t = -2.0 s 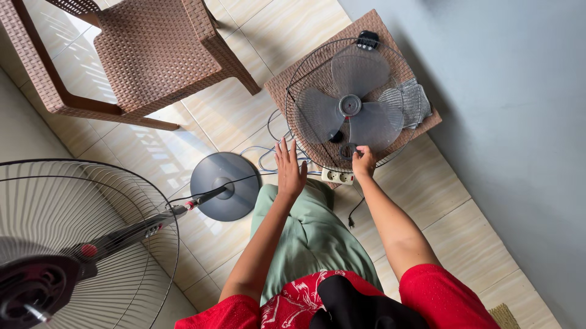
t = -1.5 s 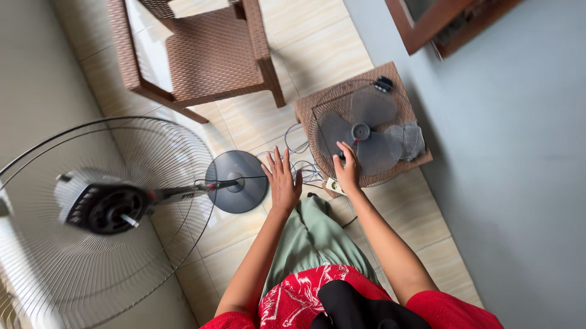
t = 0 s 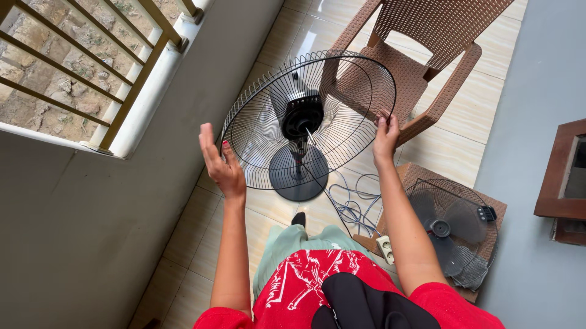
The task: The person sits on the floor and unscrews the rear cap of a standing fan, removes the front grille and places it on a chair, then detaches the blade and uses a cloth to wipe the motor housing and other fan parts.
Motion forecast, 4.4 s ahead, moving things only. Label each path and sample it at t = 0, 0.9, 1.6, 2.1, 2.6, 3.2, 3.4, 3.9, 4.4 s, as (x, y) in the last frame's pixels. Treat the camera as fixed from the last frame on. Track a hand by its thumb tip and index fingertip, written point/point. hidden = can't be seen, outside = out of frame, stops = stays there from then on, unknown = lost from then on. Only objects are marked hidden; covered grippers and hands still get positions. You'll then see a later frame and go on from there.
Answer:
black wire rear fan grille: (307, 121) (319, 127) (357, 142) (407, 163) (410, 136) (385, 107) (382, 101) (391, 86) (394, 82)
left hand: (226, 142)/(209, 127) (236, 147)/(230, 130) (279, 148)/(279, 124) (365, 126)/(368, 106) (385, 146)/(386, 121) (376, 128)/(369, 105) (373, 122)/(366, 100) stops
right hand: (383, 105)/(383, 96) (404, 121)/(399, 113) (477, 157)/(465, 146) (532, 210)/(507, 197) (494, 167)/(483, 165) (420, 104)/(426, 114) (414, 93)/(420, 104) (412, 85)/(407, 94) (400, 87)/(408, 90)

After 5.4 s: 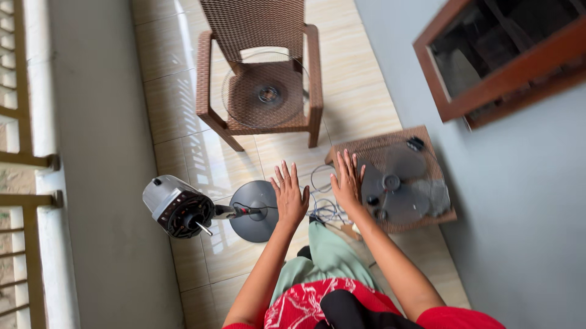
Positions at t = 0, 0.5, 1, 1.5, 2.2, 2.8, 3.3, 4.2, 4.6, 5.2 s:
gray cleaning cloth: (433, 197) (433, 197) (433, 197) (433, 197) (435, 196) (466, 205) (425, 193) (299, 262) (286, 247) (215, 199)
left hand: (309, 184)/(292, 160) (367, 234)/(363, 204) (419, 246)/(423, 215) (439, 233)/(442, 204) (426, 210)/(428, 186) (429, 212)/(429, 186) (422, 205)/(410, 182) (273, 291)/(265, 273) (223, 307)/(210, 291) (169, 239)/(146, 226)
right hand: (329, 170)/(337, 145) (389, 236)/(410, 216) (448, 247)/(475, 231) (474, 224)/(494, 211) (449, 193)/(467, 194) (480, 195)/(492, 201) (457, 202)/(465, 193) (297, 291)/(291, 271) (272, 279)/(273, 268) (215, 223)/(188, 212)

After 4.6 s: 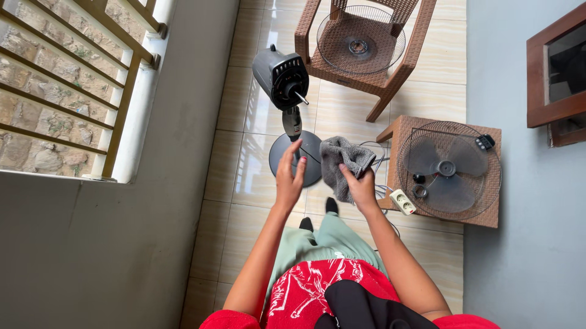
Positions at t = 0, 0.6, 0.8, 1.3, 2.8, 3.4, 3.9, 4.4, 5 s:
gray cleaning cloth: (344, 164) (307, 87) (312, 110) (317, 84) (303, 53) (320, 96) (310, 84) (326, 90) (325, 78)
left hand: (304, 158)/(299, 140) (277, 91)/(267, 69) (277, 92)/(268, 69) (282, 87)/(274, 63) (278, 92)/(274, 66) stops
right hand: (340, 166)/(342, 160) (317, 95)/(307, 69) (317, 113)/(308, 94) (306, 83)/(313, 69) (309, 55)/(291, 42) (325, 93)/(315, 65) (313, 87)/(305, 66) (333, 88)/(320, 67) (325, 85)/(315, 68)

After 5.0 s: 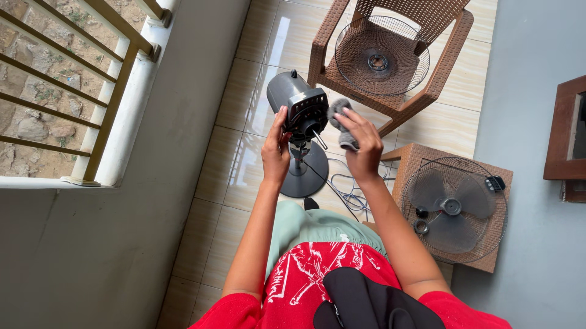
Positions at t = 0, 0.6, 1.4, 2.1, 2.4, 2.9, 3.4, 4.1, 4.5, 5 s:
gray cleaning cloth: (342, 123) (343, 118) (325, 142) (327, 120) (319, 150) (321, 155) (317, 141) (264, 135) (277, 134) (263, 146)
left hand: (285, 136)/(284, 109) (284, 136)/(284, 109) (283, 137)/(284, 109) (283, 137)/(284, 109) (281, 138)/(281, 110) (283, 142)/(278, 117) (313, 172)/(300, 140) (260, 155)/(250, 124) (283, 145)/(259, 117) (267, 153)/(247, 128)
right hand: (342, 136)/(335, 119) (349, 130)/(336, 111) (332, 151)/(316, 133) (327, 133)/(321, 110) (325, 153)/(319, 130) (326, 161)/(316, 142) (331, 169)/(326, 129) (311, 108)/(304, 92) (307, 110)/(301, 93) (302, 111)/(297, 95)

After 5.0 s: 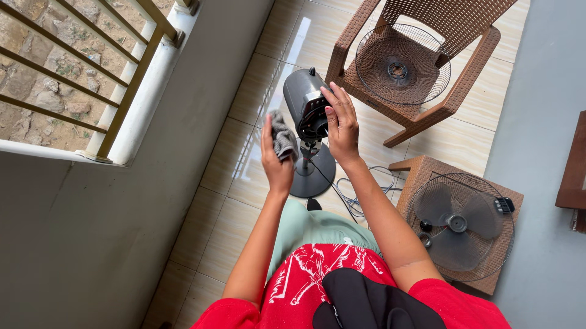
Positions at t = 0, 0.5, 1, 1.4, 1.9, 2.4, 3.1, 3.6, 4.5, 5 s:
gray cleaning cloth: (283, 137) (300, 120) (296, 154) (301, 133) (293, 139) (288, 142) (293, 130) (287, 149) (298, 139) (290, 160)
left hand: (286, 145)/(270, 118) (311, 123)/(296, 102) (297, 150)/(290, 132) (305, 136)/(294, 116) (306, 148)/(307, 128) (307, 148)/(312, 126) (314, 138)/(319, 117) (297, 155)/(305, 138) (298, 144)/(290, 123) (279, 153)/(278, 140)
right hand: (328, 106)/(323, 90) (330, 107)/(326, 91) (329, 106)/(326, 90) (332, 106)/(326, 90) (366, 116)/(345, 91) (370, 121)/(345, 98) (367, 118)/(344, 98) (366, 118)/(344, 97) (362, 117)/(347, 97) (349, 113)/(344, 99)

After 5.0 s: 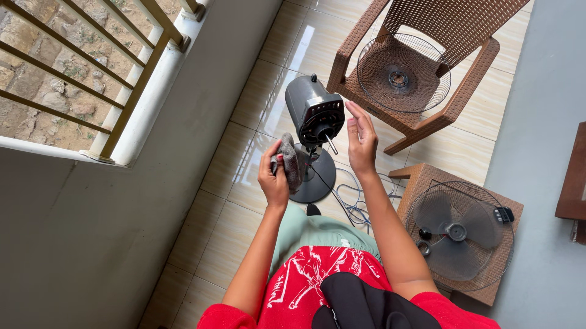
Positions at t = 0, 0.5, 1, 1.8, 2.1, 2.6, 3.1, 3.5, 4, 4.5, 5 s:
gray cleaning cloth: (291, 162) (332, 133) (334, 93) (340, 88) (334, 88) (348, 133) (321, 96) (314, 105) (311, 102) (307, 97) (309, 97)
left hand: (281, 155)/(280, 142) (291, 125)/(293, 108) (311, 124)/(301, 100) (308, 127)/(303, 103) (310, 128)/(305, 103) (319, 109)/(310, 86) (312, 113)/(315, 111) (299, 129)/(302, 122) (299, 130)/(292, 127) stops
right hand: (350, 117)/(346, 104) (352, 126)/(359, 122) (341, 107)/(332, 82) (312, 106)/(312, 88) (318, 102)/(317, 88) (351, 107)/(344, 102) (334, 99)/(320, 95) (323, 101)/(310, 99) (320, 98)/(308, 96) (322, 93)/(305, 96) (324, 90)/(304, 93)

